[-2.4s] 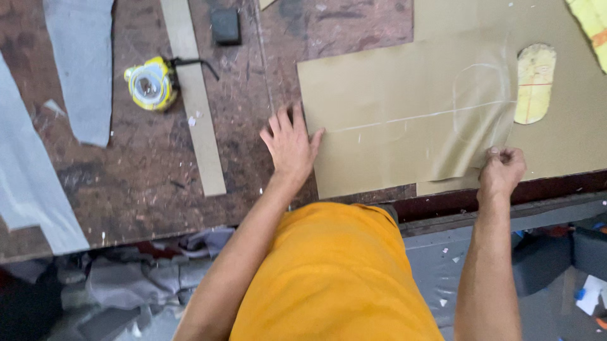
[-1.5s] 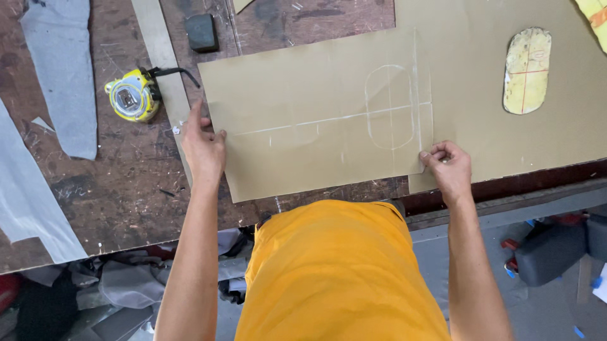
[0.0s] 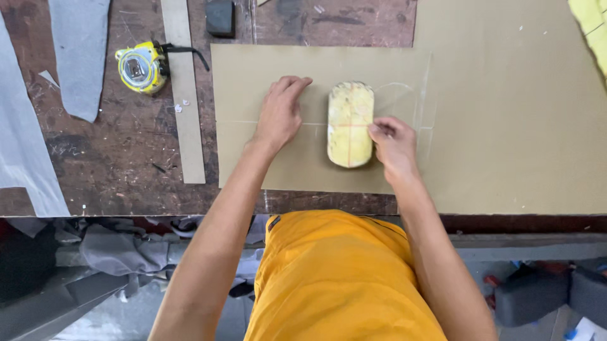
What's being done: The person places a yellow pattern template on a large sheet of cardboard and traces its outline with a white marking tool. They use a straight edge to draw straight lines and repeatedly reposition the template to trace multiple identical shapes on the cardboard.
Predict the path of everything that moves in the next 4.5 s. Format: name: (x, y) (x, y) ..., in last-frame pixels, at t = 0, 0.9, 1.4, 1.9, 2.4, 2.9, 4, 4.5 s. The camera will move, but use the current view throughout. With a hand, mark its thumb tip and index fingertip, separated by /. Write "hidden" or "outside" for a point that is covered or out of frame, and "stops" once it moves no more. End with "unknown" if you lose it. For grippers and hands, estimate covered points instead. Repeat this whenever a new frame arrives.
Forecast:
yellow oval pattern template: (351, 125) (344, 111) (338, 108) (340, 106) (339, 104) (335, 97) stops
left hand: (293, 103)/(310, 78) (286, 106)/(309, 79) (318, 132)/(323, 75) (316, 137)/(323, 76) (314, 135)/(322, 76) (319, 136)/(334, 75) (319, 132)/(337, 70) (319, 132)/(338, 71)
right hand: (371, 129)/(372, 126) (361, 113)/(365, 109) (358, 111)/(362, 108) (356, 110)/(362, 107) (351, 112)/(360, 103) (349, 107)/(349, 81) (345, 48)/(344, 42) (343, 57)/(343, 48)

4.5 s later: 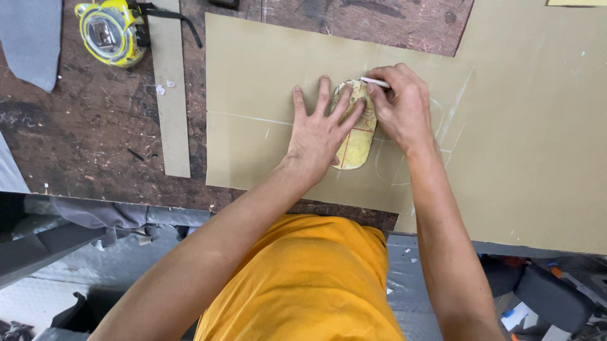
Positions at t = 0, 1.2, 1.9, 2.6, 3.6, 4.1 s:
white marking stick: (376, 81) (372, 81) (380, 86) (354, 170) (353, 171) (427, 180)
left hand: (331, 164)/(361, 99) (332, 165)/(362, 100) (334, 167)/(364, 102) (335, 161)/(368, 96) (337, 162)/(367, 94) (344, 162)/(369, 90)
right hand: (371, 86)/(371, 75) (375, 85)/(373, 75) (382, 88)/(382, 78) (356, 176)/(357, 172) (356, 176)/(356, 170) (443, 159)/(434, 171)

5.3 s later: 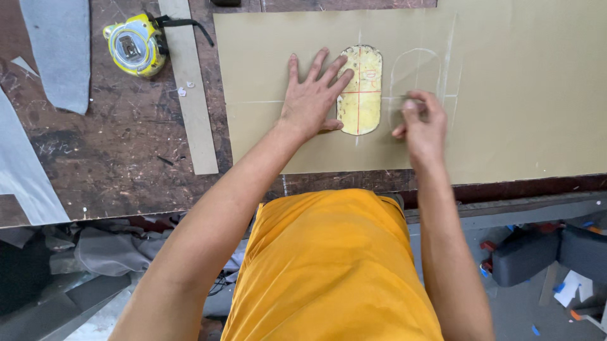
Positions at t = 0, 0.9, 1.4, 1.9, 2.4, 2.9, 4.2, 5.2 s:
yellow oval pattern template: (358, 91) (358, 91) (358, 92) (360, 87) (348, 81) (320, 84) stops
left hand: (335, 131)/(349, 70) (332, 131)/(348, 70) (335, 131)/(351, 71) (234, 88)/(233, 59) (256, 87)/(256, 56) (299, 111)/(300, 59) (301, 119)/(301, 58) (298, 120)/(302, 56)
right hand: (408, 107)/(408, 96) (390, 114)/(389, 110) (380, 99)/(384, 94) (364, 115)/(394, 93) (367, 105)/(365, 105) (340, 103)/(345, 100) (336, 116)/(340, 77) (335, 119)/(340, 82)

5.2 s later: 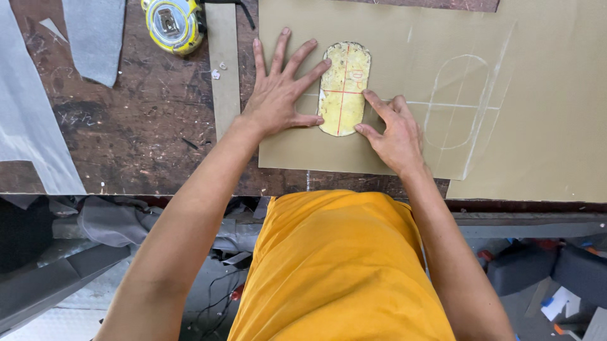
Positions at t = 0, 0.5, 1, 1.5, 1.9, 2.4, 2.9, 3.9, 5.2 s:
left hand: (319, 128)/(330, 62) (318, 127)/(328, 62) (319, 135)/(327, 59) (322, 137)/(333, 63) (320, 141)/(332, 64) (323, 143)/(331, 68) (323, 140)/(333, 68) (318, 135)/(317, 100) (318, 134)/(316, 100)

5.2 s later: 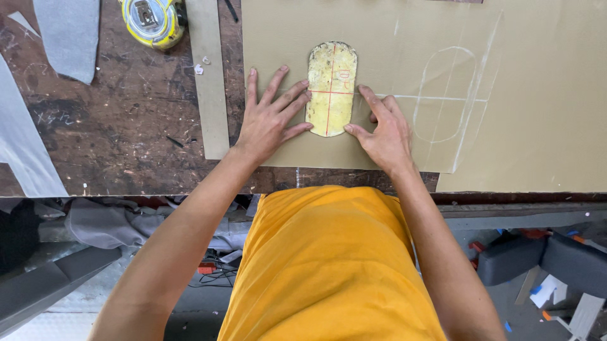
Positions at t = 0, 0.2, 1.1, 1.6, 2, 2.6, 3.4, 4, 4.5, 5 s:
yellow oval pattern template: (331, 90) (331, 90) (334, 90) (335, 90) (333, 90) (330, 100) (333, 95) (335, 96) (345, 87) (346, 88)
white marking stick: hidden hidden hidden hidden hidden (372, 76) (350, 47) (343, 44) (354, 108) (342, 136)
left hand: (310, 128)/(308, 93) (310, 128)/(308, 93) (313, 125)/(316, 89) (313, 124)/(315, 96) (304, 113)/(331, 66) (313, 121)/(333, 74) (317, 120)/(337, 74) (321, 116)/(339, 73) (327, 107)/(345, 68) (325, 111)/(346, 67)
right hand: (348, 131)/(362, 86) (348, 131)/(362, 85) (350, 131)/(354, 92) (350, 131)/(356, 92) (350, 131)/(355, 94) (373, 70)/(368, 74) (345, 50)/(345, 43) (346, 46)/(343, 38) (359, 111)/(358, 104) (343, 139)/(345, 135)

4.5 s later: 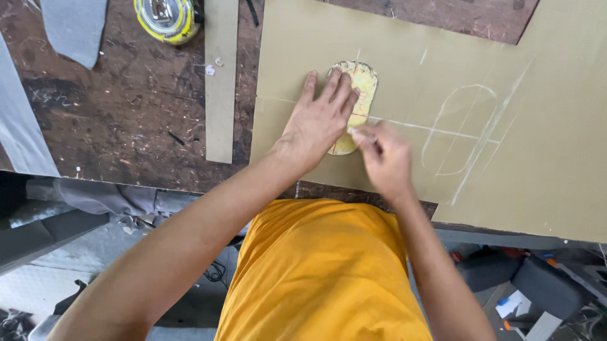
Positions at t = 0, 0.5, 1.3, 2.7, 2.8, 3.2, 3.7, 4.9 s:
yellow oval pattern template: (348, 109) (349, 109) (346, 112) (348, 123) (354, 132) (406, 123) (402, 111) (395, 103)
white marking stick: (355, 133) (339, 159) (336, 165) (410, 248) hidden hidden hidden hidden
left hand: (327, 126)/(350, 89) (325, 129)/(352, 88) (327, 127)/(355, 86) (339, 89)/(331, 76) (342, 100)/(339, 88) (392, 85)/(399, 67) (374, 111)/(392, 70) (367, 124)/(386, 73)
right hand: (360, 137)/(359, 130) (340, 162)/(342, 159) (339, 163)/(340, 159) (416, 220)/(408, 211) (416, 215)/(409, 202) (412, 151)/(412, 139) (411, 136)/(430, 120) (404, 135)/(421, 112)

